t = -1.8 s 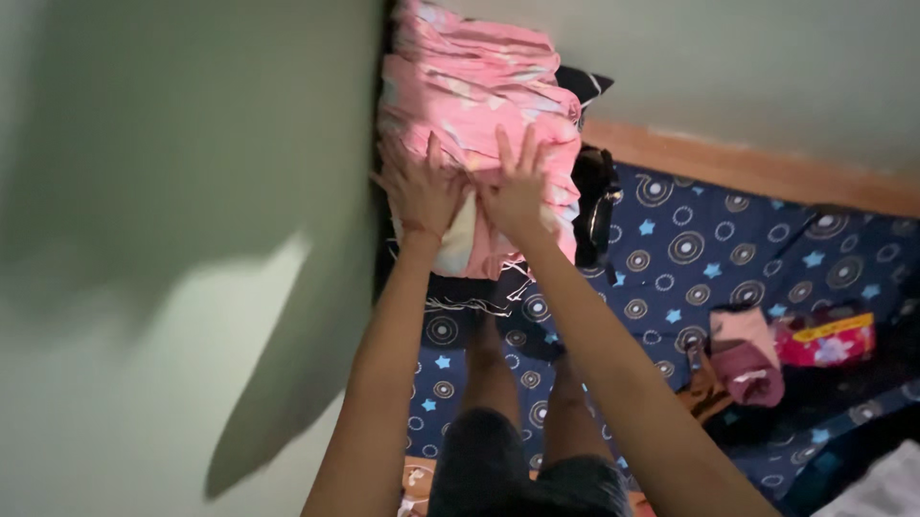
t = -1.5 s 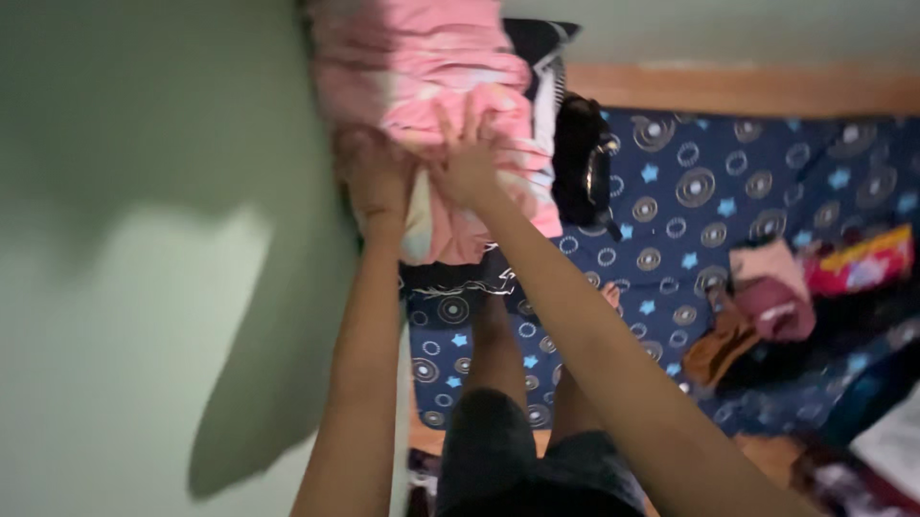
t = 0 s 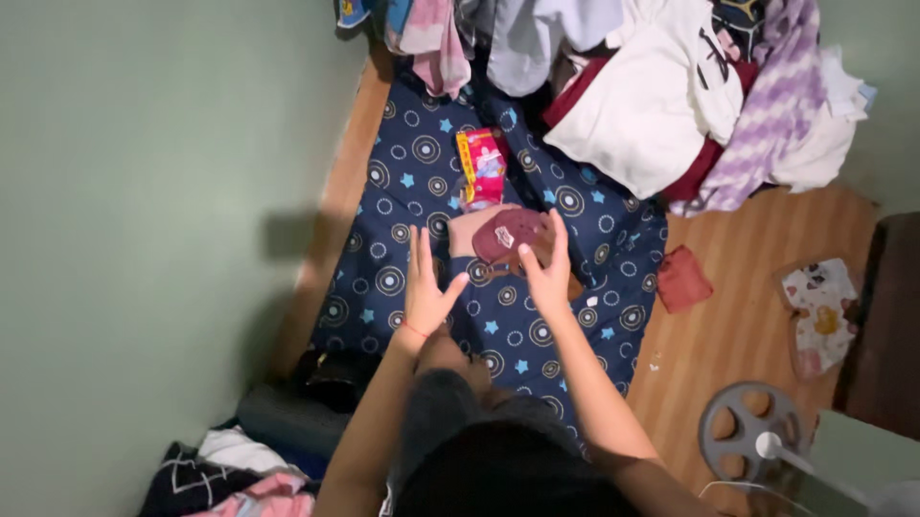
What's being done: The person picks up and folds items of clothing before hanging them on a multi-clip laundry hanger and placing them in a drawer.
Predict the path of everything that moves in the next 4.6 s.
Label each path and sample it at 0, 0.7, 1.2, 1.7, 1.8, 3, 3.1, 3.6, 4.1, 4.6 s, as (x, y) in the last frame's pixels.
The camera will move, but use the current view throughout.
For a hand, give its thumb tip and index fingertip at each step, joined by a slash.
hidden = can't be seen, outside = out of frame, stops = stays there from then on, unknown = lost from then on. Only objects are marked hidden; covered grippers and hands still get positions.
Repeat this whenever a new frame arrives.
gray cap: hidden outside outside outside outside outside (411, 3) (408, 59) (351, 16) (327, 0)
pink and white cloth: (436, 50) (436, 50) (436, 50) outside outside hidden hidden (527, 126) (415, 129) (403, 95)
blue cartoon-print cloth: (352, 11) (352, 11) (352, 11) outside outside outside outside (326, 93) hidden hidden
blue cartoon-print cloth: (395, 17) (395, 17) (395, 17) (410, 25) (411, 24) hidden hidden (444, 219) (408, 179) (374, 140)
left hand: (467, 275)/(422, 229) (435, 14)/outside outside outside outside outside outside outside outside outside
right hand: (523, 246)/(554, 211) (536, 15)/outside outside outside outside outside outside (486, 103)/(519, 79) (462, 74)/(472, 58) (506, 75)/(499, 82)

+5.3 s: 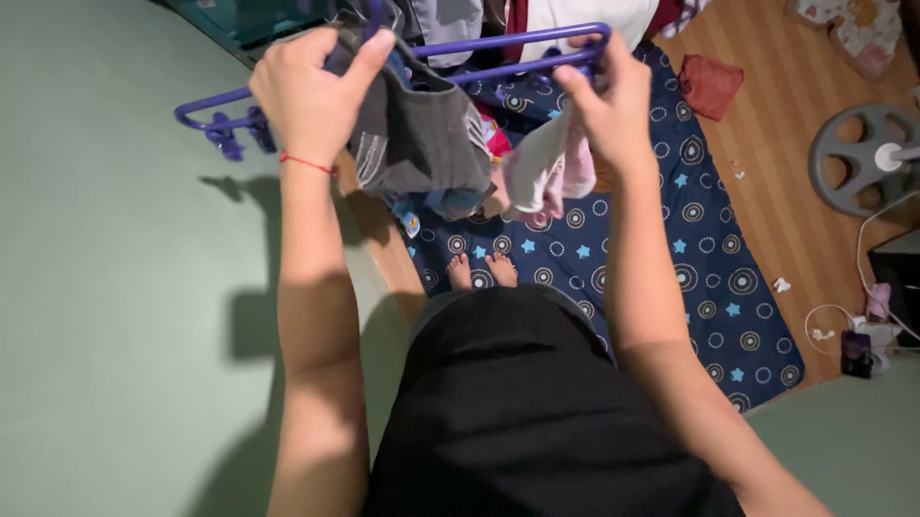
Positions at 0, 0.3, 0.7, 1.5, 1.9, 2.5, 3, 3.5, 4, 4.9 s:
purple multi-clip hanger: (402, 75) (456, 67) (547, 83) (676, 129) (729, 169) (791, 207) (809, 233) (827, 255) (820, 260) (779, 224)
gray cap: (417, 132) (459, 131) (534, 136) (638, 170) (658, 187) (700, 220) (728, 239) (726, 250) (720, 250) (687, 229)
pink and white cloth: (546, 169) (569, 149) (628, 168) (684, 266) stops
blue cartoon-print cloth: (407, 218) (470, 191) (547, 159) (707, 91) (772, 131) (776, 189) (780, 245) (784, 302) stops
left hand: (390, 36)/(344, 63) (448, 31)/(397, 49) (548, 53)/(497, 54) (669, 98)/(640, 86) (709, 148)/(705, 120) (771, 191)/(778, 163) (785, 216)/(796, 192) (801, 222)/(808, 195) (793, 224)/(802, 197) (772, 211)/(762, 187)
right hand: (557, 68)/(576, 41) (607, 67)/(628, 44) (680, 107)/(694, 95) (680, 184)/(685, 174) (675, 197)/(690, 178) (721, 210)/(738, 200) (727, 230)/(742, 218) (678, 232)/(690, 224) (685, 232)/(701, 220) (675, 204)/(684, 201)

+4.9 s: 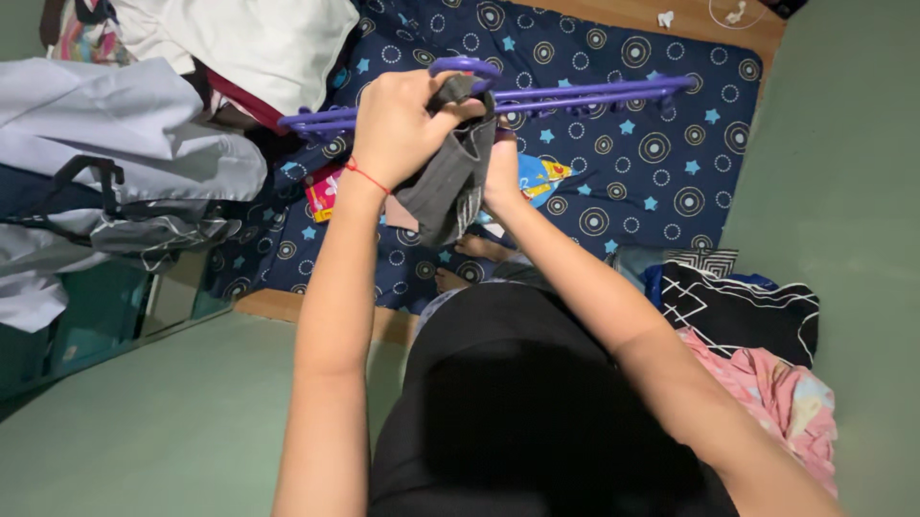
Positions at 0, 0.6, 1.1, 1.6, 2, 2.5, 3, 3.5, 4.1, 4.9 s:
purple multi-clip hanger: (496, 103) (483, 91) (489, 101) (499, 87) (508, 45) (544, 48) (531, 62) (544, 56) (490, 50) (343, 195)
gray cap: (448, 180) (445, 176) (452, 178) (450, 173) (464, 151) (481, 142) (480, 156) (482, 151) (459, 122) (370, 212)
blue cartoon-print cloth: hidden hidden hidden hidden (421, 207) (443, 205) (440, 213) (425, 212) (340, 328) (340, 328)
left hand: (477, 105)/(455, 94) (470, 96)/(442, 86) (474, 106)/(455, 82) (469, 95)/(453, 74) (471, 54)/(448, 28) (506, 42)/(484, 9) (502, 69)/(479, 48) (510, 57)/(487, 31) (462, 61)/(440, 49) (340, 195)/(331, 188)
right hand: (458, 136)/(464, 123) (466, 146)/(465, 140) (471, 126)/(459, 128) (471, 131)/(472, 135) (481, 108)/(472, 100) (468, 96)/(453, 91) (469, 91)/(450, 84) (483, 69)/(458, 57) (528, 109)/(534, 106) (390, 157)/(384, 148)

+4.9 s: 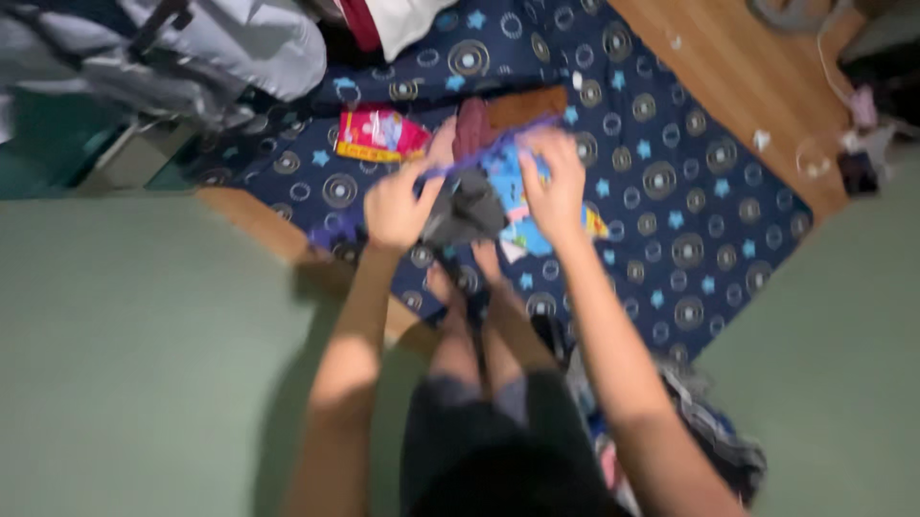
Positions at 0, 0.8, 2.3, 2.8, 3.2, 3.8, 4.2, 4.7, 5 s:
purple multi-clip hanger: (446, 175) (435, 178) (418, 143) (366, 192) (367, 205) (307, 219) (277, 255) (227, 296) (207, 263)
gray cap: (466, 210) (448, 190) hidden hidden hidden hidden hidden hidden hidden
maroon cap: (473, 126) (473, 162) (458, 171) (439, 209) (426, 261) (393, 249) (365, 265) (330, 312) (330, 265)
left hand: (443, 174)/(432, 157) (427, 175)/(420, 186) (411, 238)/(401, 172) (397, 247)/(378, 219) (372, 257)/(368, 237) (304, 210)/(319, 194) (259, 255)/(283, 252) (229, 344)/(195, 316) (236, 312)/(193, 300)
right hand: (522, 163)/(523, 150) (479, 143)/(482, 146) (451, 294)/(417, 272) (509, 239)/(501, 211) (441, 235)/(429, 214) (255, 298)/(260, 268) (271, 237)/(258, 243) (292, 293)/(283, 257) (282, 231)/(261, 217)

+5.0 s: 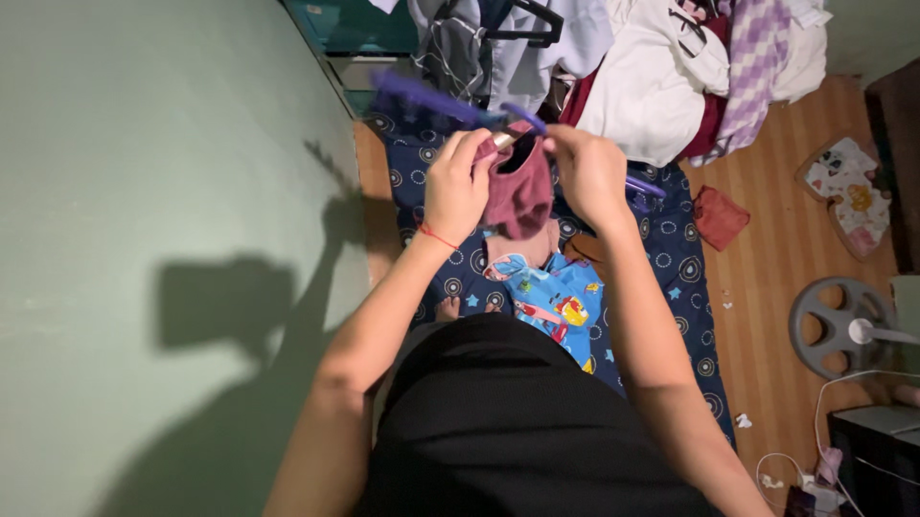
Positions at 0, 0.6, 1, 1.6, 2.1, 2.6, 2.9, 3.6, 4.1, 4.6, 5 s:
purple multi-clip hanger: (503, 126) (494, 112) (502, 130) (520, 130) (550, 97) (583, 66) (602, 88) (579, 46) (572, 90) (582, 75) (529, 59)
gray cap: hidden (508, 138) hidden hidden hidden hidden hidden hidden (563, 110) (555, 119) (566, 124)
maroon cap: (517, 187) (534, 194) (530, 202) (521, 207) (500, 141) (527, 108) (547, 86) (592, 132) (603, 162) (591, 180) (577, 208)
dark blue strapped garment: hidden (494, 125) (502, 133) (537, 133) (531, 153) (505, 190) (541, 172) (531, 193) (494, 175) (477, 138) (503, 130)
left hand: (492, 155)/(486, 133) (486, 139)/(471, 128) (494, 134)/(483, 139) (533, 145)/(525, 142) (509, 176)/(511, 166) (475, 209)/(481, 209) (507, 178)/(507, 162) (524, 116)/(523, 90) (503, 100)/(505, 88) (484, 72)/(494, 25) (550, 124)/(559, 121)
right hand: (551, 142)/(546, 130) (576, 132)/(558, 126) (567, 153)/(551, 140) (555, 146)/(550, 139) (563, 126)/(555, 115) (597, 91)/(584, 78) (629, 70)/(615, 65) (632, 86)/(624, 65) (645, 95)/(644, 85) (650, 120)/(648, 119) (605, 113)/(583, 89)

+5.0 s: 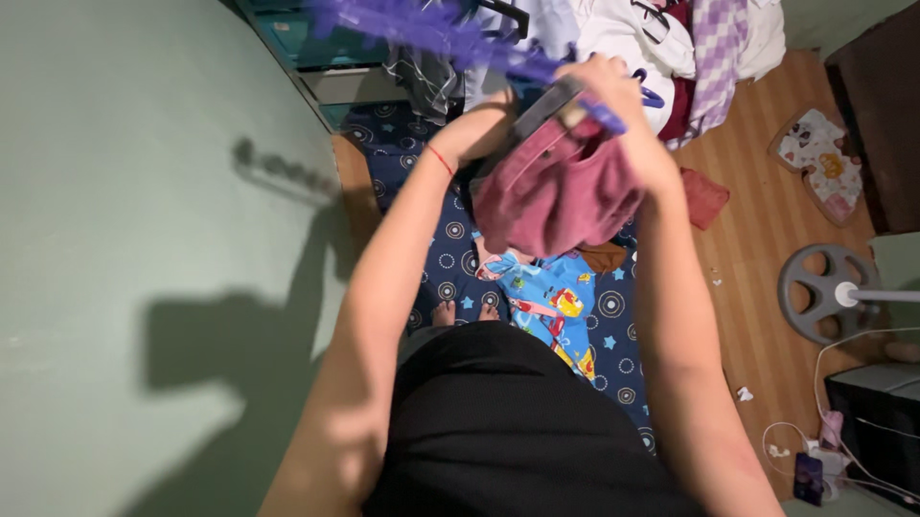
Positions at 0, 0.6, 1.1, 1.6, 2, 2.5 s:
purple multi-clip hanger: (496, 52) (565, 47) (570, 49) (511, 69) (522, 69) (558, 71)
gray cap: (539, 112) (547, 132) (552, 127) (548, 133) (556, 145) (538, 157)
maroon cap: (558, 194) (590, 177) (601, 175) (551, 194) (549, 206) (568, 204)
dark blue strapped garment: (478, 124) (514, 109) (496, 122) (487, 113) (497, 136) (506, 118)
left hand: (523, 114)/(532, 111) (521, 133)/(522, 125) (475, 89)/(491, 115) (520, 115)/(502, 122) (519, 137)/(522, 123) (528, 146)/(520, 126)
right hand: (575, 98)/(552, 76) (611, 104)/(601, 73) (612, 119)/(605, 88) (572, 128)/(569, 101) (548, 142)/(543, 114) (563, 142)/(563, 124)

